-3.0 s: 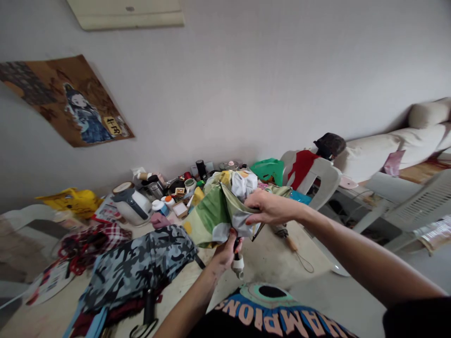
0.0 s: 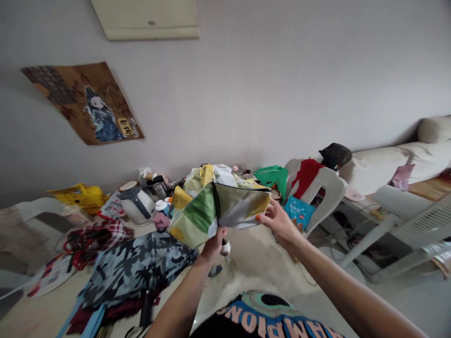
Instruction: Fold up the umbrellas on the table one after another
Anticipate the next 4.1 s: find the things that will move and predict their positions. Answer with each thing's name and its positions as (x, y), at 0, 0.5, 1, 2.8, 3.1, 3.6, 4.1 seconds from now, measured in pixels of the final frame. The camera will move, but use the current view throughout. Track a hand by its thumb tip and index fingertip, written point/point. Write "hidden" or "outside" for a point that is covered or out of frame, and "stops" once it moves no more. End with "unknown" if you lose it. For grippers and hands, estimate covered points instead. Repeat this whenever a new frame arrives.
green and yellow floral folding umbrella: (218, 202) (217, 201) (215, 199) hidden (223, 201) (236, 208) (228, 211)
right hand: (256, 214)/(260, 201) (254, 220)/(259, 213) (234, 217)/(245, 197) (251, 222)/(249, 218) (259, 221)/(260, 228) (242, 261)/(239, 250) (260, 217)/(248, 214)

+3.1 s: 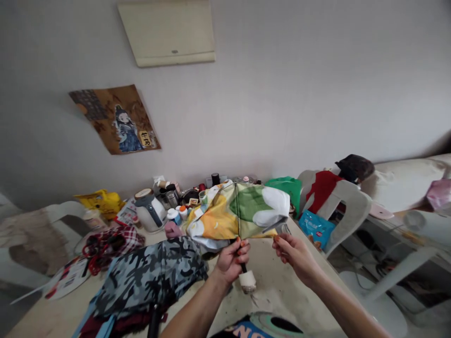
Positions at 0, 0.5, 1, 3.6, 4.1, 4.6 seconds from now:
green and yellow floral folding umbrella: (236, 212) (250, 220) (242, 224) hidden hidden (279, 234)
left hand: (243, 238)/(239, 243) (258, 253)/(256, 258) (256, 250)/(248, 253) unknown
right hand: (274, 236)/(275, 244) (257, 281)/(254, 268) (277, 232)/(265, 228) unknown

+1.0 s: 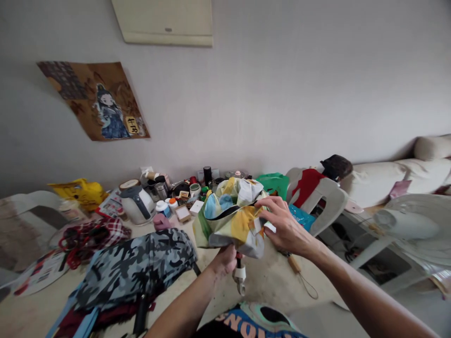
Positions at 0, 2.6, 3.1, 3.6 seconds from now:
green and yellow floral folding umbrella: (233, 216) hidden hidden (268, 225)

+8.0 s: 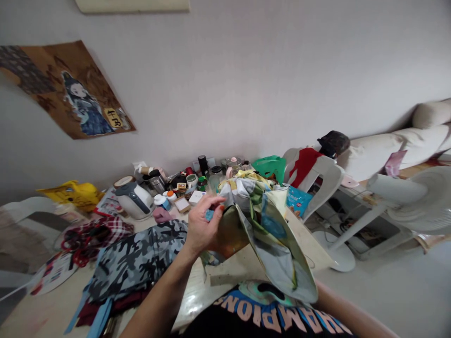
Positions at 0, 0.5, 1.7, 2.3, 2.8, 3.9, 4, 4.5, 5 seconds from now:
green and yellow floral folding umbrella: (255, 225) hidden (261, 203) (262, 199) (259, 195) (270, 190) (271, 190) (265, 189) (262, 187)
left hand: (222, 207)/(225, 204) (232, 224)/(230, 214) (217, 203)/(220, 200) (214, 202)/(204, 195) (227, 216)/(233, 216) (212, 212)/(207, 207) (211, 211)/(206, 207) (228, 211)/(222, 211) (242, 216)/(239, 214)

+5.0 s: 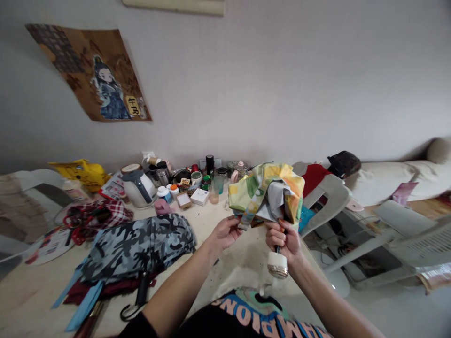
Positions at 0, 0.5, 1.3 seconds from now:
left hand: (245, 221)/(242, 218) (229, 208)/(226, 209) (273, 240)/(268, 213)
right hand: (280, 221)/(283, 230) (270, 225)/(276, 228) (264, 213)/(264, 209)

